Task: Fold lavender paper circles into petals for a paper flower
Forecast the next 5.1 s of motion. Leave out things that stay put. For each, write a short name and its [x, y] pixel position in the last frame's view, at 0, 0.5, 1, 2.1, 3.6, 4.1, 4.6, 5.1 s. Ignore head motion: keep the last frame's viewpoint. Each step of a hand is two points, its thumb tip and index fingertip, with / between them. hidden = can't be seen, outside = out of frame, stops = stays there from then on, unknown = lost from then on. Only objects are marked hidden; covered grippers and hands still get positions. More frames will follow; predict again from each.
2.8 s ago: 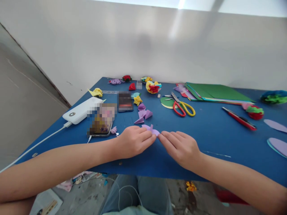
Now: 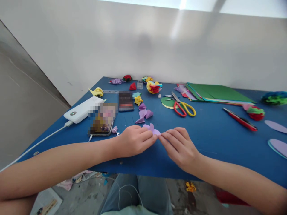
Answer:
folded lavender paper petal: [153, 130] [152, 130] [153, 130] [154, 133] [154, 132] [154, 132] [154, 131] [156, 138]
thin white thread: hidden hidden hidden [209, 154] [194, 139] [191, 138] [188, 137] [188, 136]
left hand: [153, 141]/[156, 137] [153, 142]/[155, 138] [154, 140]/[154, 137] [154, 140]/[155, 138] [152, 147]/[151, 142] [153, 143]/[152, 141] stops

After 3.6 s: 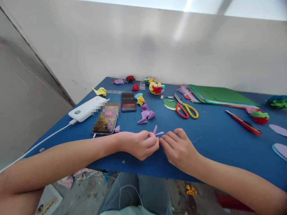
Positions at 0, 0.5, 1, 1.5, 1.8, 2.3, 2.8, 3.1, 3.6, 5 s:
thin white thread: [196, 140] [194, 139] [191, 138] [191, 138] [191, 138] [191, 137] [197, 144] [199, 145] [197, 148] hidden
left hand: [154, 147]/[154, 142] [156, 143]/[154, 142] [155, 144]/[157, 140] [156, 141]/[156, 141] [156, 144]/[157, 140] [156, 145]/[154, 143] [156, 143]/[156, 140] [155, 147]/[156, 142] [154, 141]/[155, 141] [155, 146]/[155, 140]

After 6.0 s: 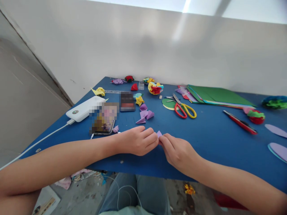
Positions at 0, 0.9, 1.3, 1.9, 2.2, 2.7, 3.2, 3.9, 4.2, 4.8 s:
thin white thread: hidden hidden hidden [219, 155] [216, 152] [202, 138] [202, 140] [204, 138] [208, 140] [209, 131]
left hand: [154, 144]/[154, 139] [153, 141]/[154, 138] [154, 139]/[153, 138] [155, 139]/[154, 138] [154, 140]/[155, 139] [153, 140]/[153, 139] [153, 141]/[153, 140] [153, 141]/[150, 140] [152, 140]/[150, 138] [153, 136]/[154, 136]
right hand: [163, 144]/[160, 144] [163, 141]/[160, 140] [162, 142]/[158, 138] [163, 141]/[158, 137] [164, 142]/[158, 138] [161, 141]/[157, 139] [162, 142]/[157, 139] [163, 140]/[161, 142] [164, 139]/[159, 138] [162, 138]/[158, 137]

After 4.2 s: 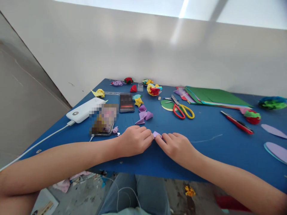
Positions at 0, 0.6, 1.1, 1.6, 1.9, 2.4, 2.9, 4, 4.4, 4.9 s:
folded lavender paper petal: [157, 135] [156, 131] [156, 132] [155, 129] [152, 125] [155, 131] [153, 131] [154, 135] stops
thin white thread: [205, 140] [206, 131] [205, 131] [215, 130] [216, 134] hidden hidden [215, 147] [214, 143] [216, 144]
left hand: [152, 140]/[150, 139] [152, 137]/[153, 137] [152, 135]/[153, 135] [151, 134]/[152, 133] [148, 129]/[147, 130] [152, 142]/[154, 137] [151, 140]/[152, 136] [152, 140]/[153, 138] [152, 140]/[153, 140] [152, 140]/[155, 138]
right hand: [163, 139]/[158, 139] [161, 138]/[157, 137] [161, 137]/[159, 137] [163, 134]/[160, 134] [165, 127]/[165, 127] [160, 143]/[161, 142] [159, 140]/[161, 140] [166, 140]/[159, 136] [167, 142]/[158, 136] [167, 142]/[161, 136]

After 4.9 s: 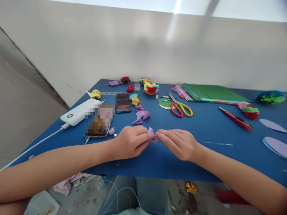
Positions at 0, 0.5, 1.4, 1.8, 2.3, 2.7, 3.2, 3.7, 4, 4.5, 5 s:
thin white thread: [213, 143] [212, 143] [216, 147] [220, 148] [213, 145] [212, 146] [213, 149] [210, 146] [212, 148] [214, 146] [209, 144]
left hand: [149, 141]/[152, 138] [149, 141]/[151, 136] [149, 142]/[150, 136] [148, 142]/[151, 136] [149, 142]/[152, 136] [148, 144]/[153, 137] [149, 142]/[152, 137] [149, 142]/[152, 137] [149, 141]/[153, 136] [148, 142]/[153, 137] [148, 149]/[152, 141]

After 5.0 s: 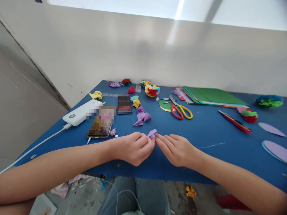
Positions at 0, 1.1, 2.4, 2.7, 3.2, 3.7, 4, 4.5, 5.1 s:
thin white thread: [209, 146] [197, 146] hidden hidden hidden hidden hidden hidden hidden
left hand: [149, 150]/[153, 143] [151, 146]/[153, 145] [151, 144]/[154, 141] [151, 144]/[155, 141] [149, 142]/[155, 137] [150, 142]/[154, 137] [150, 142]/[154, 137] [149, 145]/[154, 140] [150, 146]/[155, 141]
right hand: [163, 146]/[156, 140] [162, 148]/[156, 143] [160, 142]/[156, 139] [160, 143]/[157, 139] [162, 142]/[158, 137] [164, 143]/[158, 138] [163, 143]/[157, 138] [161, 140]/[160, 140] [162, 142]/[161, 144]

